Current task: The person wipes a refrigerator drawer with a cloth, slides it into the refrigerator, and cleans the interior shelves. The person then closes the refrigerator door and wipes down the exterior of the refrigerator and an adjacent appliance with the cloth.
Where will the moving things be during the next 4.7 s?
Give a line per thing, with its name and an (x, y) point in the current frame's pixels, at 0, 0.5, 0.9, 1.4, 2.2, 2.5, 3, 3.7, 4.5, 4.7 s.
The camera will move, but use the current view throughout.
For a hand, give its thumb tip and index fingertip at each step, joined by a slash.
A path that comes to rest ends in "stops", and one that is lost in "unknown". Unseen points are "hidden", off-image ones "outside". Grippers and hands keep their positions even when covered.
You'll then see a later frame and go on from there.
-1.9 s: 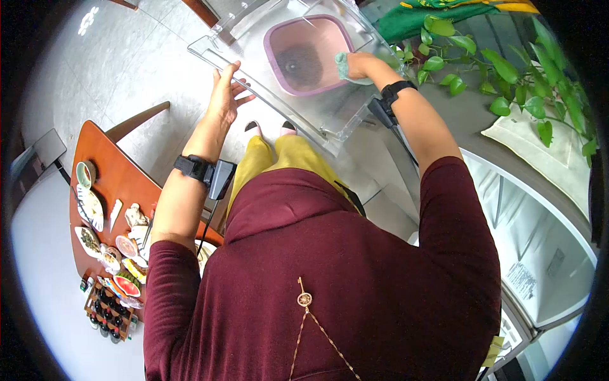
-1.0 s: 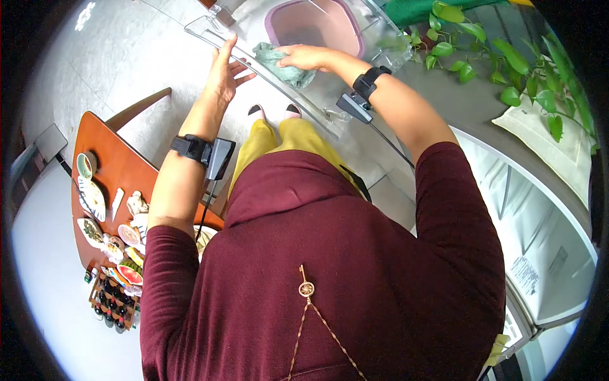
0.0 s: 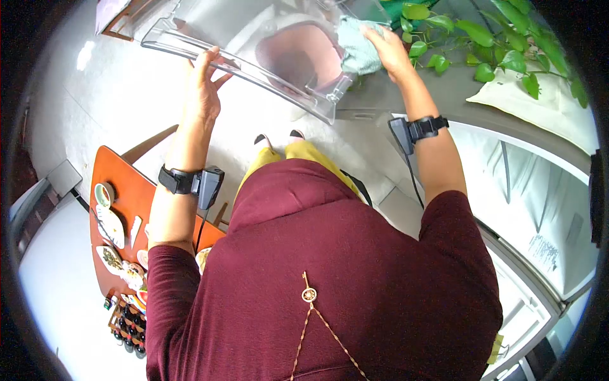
clear plastic refrigerator drawer: (266, 43) outside outside outside outside outside outside (380, 9) (344, 68) (318, 74)
light green cloth: (359, 46) (303, 99) (271, 86) (273, 92) (296, 76) (289, 72) (304, 84) (345, 38) stops
left hand: (209, 53)/(205, 48) (248, 2)/outside (278, 35)/outside (272, 48)/(198, 1) (276, 34)/outside (276, 40)/outside (280, 35)/outside (315, 65)/outside (270, 115)/(243, 64) (252, 116)/(222, 74)
right hand: (363, 30)/(358, 27) (299, 82)/(301, 73) (268, 74)/(264, 71) (269, 79)/(271, 79) (289, 67)/(268, 43) (277, 55)/(263, 43) (290, 66)/(290, 54) (356, 18)/(343, 18) (380, 11)/(357, 7) (378, 22)/(360, 16)

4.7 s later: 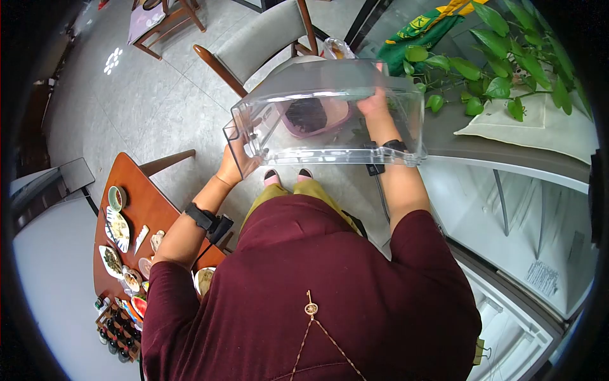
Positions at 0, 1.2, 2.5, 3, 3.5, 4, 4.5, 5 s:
clear plastic refrigerator drawer: (325, 114) (322, 160) (293, 102) (308, 95) (310, 89) (306, 84) (319, 85) (320, 89)
light green cloth: (354, 81) (359, 132) (354, 97) (317, 116) (276, 129) (334, 131) (301, 132) (359, 110)
left hand: (266, 147)/(244, 107) (271, 174)/(249, 147) (225, 152)/(213, 129) (235, 129)/(228, 114) (248, 117)/(246, 111) (240, 114)/(246, 110) (248, 110)/(268, 125) (253, 112)/(268, 126)
right hand: (379, 67)/(364, 62) (386, 127)/(383, 109) (376, 75)/(369, 60) (316, 125)/(320, 105) (283, 131)/(276, 118) (327, 126)/(328, 120) (304, 135)/(299, 125) (361, 115)/(364, 99)

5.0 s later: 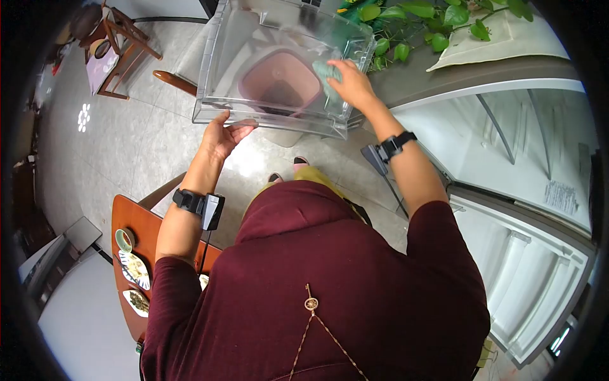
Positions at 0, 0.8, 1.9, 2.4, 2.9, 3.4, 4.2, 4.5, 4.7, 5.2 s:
clear plastic refrigerator drawer: (284, 69) (277, 74) (269, 78) (271, 78) (277, 73) (280, 70) (280, 72) (278, 69) (278, 68) (274, 64)
light green cloth: (327, 76) (312, 104) (226, 129) (264, 111) (349, 118) (350, 105) (355, 121) (327, 61) (305, 49) (298, 66)
left hand: (227, 110)/(246, 120) (226, 113)/(240, 122) (199, 107)/(200, 102) (209, 106)/(209, 111) (210, 105)/(210, 109) (208, 102)/(207, 105) (229, 96)/(215, 85) (250, 108)/(234, 97) (246, 110)/(234, 104) (248, 109)/(237, 104)
right hand: (331, 80)/(329, 64) (316, 104)/(309, 98) (242, 150)/(239, 150) (264, 140)/(263, 135) (357, 125)/(351, 116) (358, 104)/(360, 96) (365, 119)/(366, 108) (337, 59)/(338, 47) (313, 44)/(311, 35) (301, 78)/(304, 63)

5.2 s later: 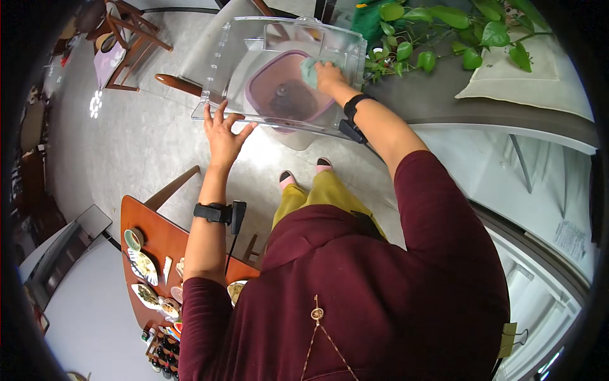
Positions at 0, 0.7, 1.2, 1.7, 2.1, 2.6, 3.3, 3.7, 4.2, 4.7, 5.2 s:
clear plastic refrigerator drawer: (283, 74) (284, 82) (288, 83) (295, 82) (295, 84) (294, 83) (307, 76) (304, 76) (307, 76) (292, 78) (275, 88)
light green cloth: (311, 70) (319, 72) (387, 126) (390, 172) (400, 172) (369, 171) (349, 155) (344, 154) (348, 155) (352, 111) (285, 75)
left hand: (253, 125)/(242, 119) (252, 125)/(240, 118) (256, 127)/(241, 116) (268, 128)/(252, 113) (284, 130)/(275, 116) (298, 121)/(294, 117) (286, 102)/(295, 86) (282, 84)/(278, 75) (329, 122)/(315, 119) (265, 120)/(248, 105) (260, 128)/(251, 118)
right hand: (314, 84)/(318, 67) (334, 70)/(321, 69) (407, 128)/(385, 113) (398, 185)/(404, 167) (404, 182)/(416, 169) (378, 177)/(373, 142) (359, 162)/(351, 138) (357, 161)/(349, 136) (359, 162)/(351, 136) (363, 106)/(361, 87) (280, 71)/(278, 53)

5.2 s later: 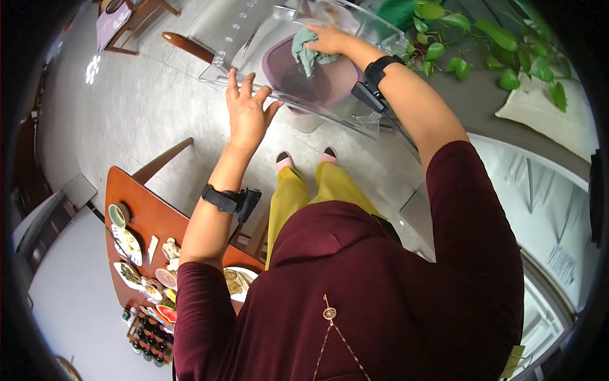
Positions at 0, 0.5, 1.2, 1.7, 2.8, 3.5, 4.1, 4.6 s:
clear plastic refrigerator drawer: (303, 62) (300, 66) (306, 63) (307, 66) (323, 66) (335, 59) stops
light green cloth: (308, 50) (305, 84) (346, 109) (332, 94) (396, 170) (435, 163) (469, 150) (439, 144)
left hand: (278, 104)/(270, 91) (278, 104)/(268, 90) (279, 103)/(265, 90) (278, 102)/(265, 89) (280, 100)/(269, 78) (279, 100)/(263, 81) (286, 97)/(267, 81) (294, 96)/(276, 78)
right hand: (305, 46)/(304, 27) (313, 81)/(293, 87) (340, 107)/(330, 107) (330, 78)/(319, 89) (404, 170)/(397, 157) (450, 161)/(448, 151) (463, 146)/(474, 144) (440, 153)/(439, 142)

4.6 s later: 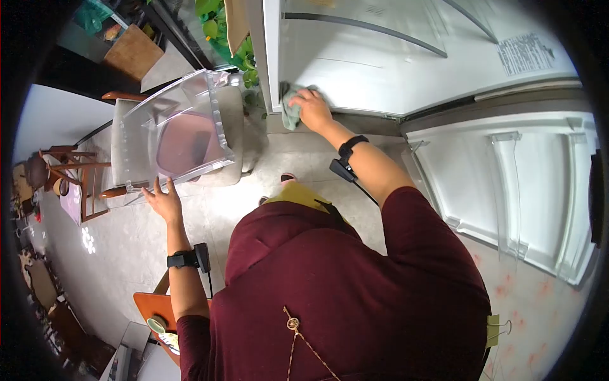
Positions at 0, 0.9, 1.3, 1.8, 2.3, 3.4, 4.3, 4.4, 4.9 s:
light green cloth: (295, 105) (339, 76) (329, 71) (348, 52) (359, 42) (347, 38) (289, 58) (291, 71) (358, 59)
left hand: (169, 178)/(156, 177) (176, 177)/(159, 177) (185, 169)/(166, 175) unknown
right hand: (304, 109)/(294, 103) (323, 89)/(329, 73) (329, 77)/(324, 61) (347, 52)/(343, 40) (355, 38)/(358, 29) (338, 37)/(351, 22) (301, 63)/(288, 57) (305, 74)/(291, 69) (358, 52)/(363, 42)

